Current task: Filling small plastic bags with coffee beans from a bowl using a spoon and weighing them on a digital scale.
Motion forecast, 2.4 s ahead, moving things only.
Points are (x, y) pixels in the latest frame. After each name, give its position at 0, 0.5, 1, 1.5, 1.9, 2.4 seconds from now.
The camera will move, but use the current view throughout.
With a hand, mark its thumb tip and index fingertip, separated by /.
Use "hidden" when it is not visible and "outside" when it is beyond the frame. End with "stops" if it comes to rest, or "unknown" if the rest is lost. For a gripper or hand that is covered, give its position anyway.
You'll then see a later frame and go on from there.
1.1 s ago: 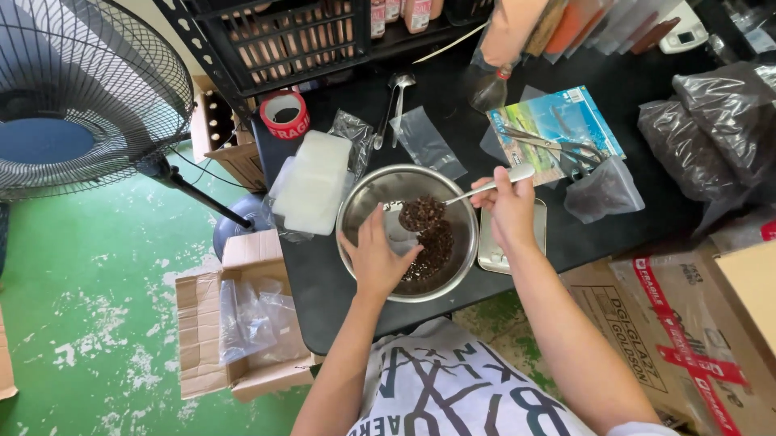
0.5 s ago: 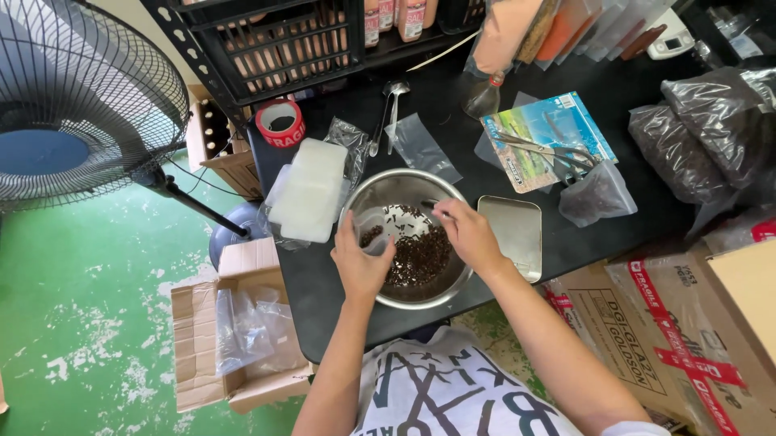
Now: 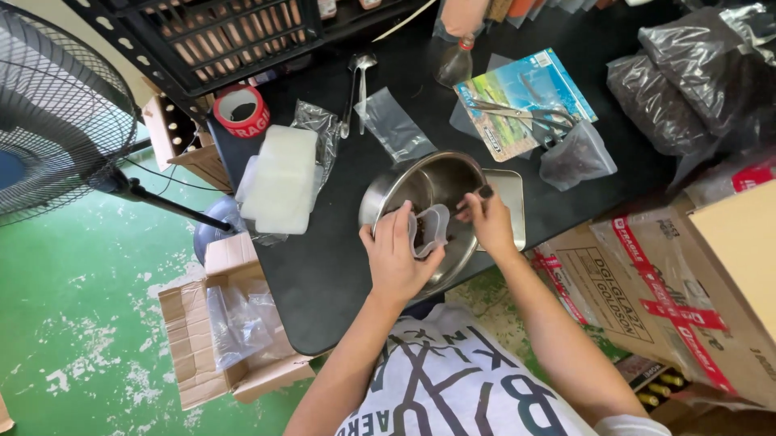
metal spoon: (464, 208) (456, 215) (461, 186) (475, 189) (446, 237) (466, 252)
small clear plastic bag with coffee beans: (428, 230) (387, 225) (377, 229) (381, 214) (441, 179) (507, 188)
stainless steel bowl: (424, 222) (424, 223) (387, 219) stops
left hand: (433, 240)/(409, 202) (409, 229)/(361, 191) (392, 238)/(357, 198) (398, 235)/(365, 196) (454, 196)/(435, 139) (516, 220)/(497, 147)
right hand: (468, 191)/(466, 201) (477, 203)/(473, 206) (499, 167)/(500, 169) (521, 181)/(518, 181) (468, 228)/(466, 231) (457, 245)/(449, 244)

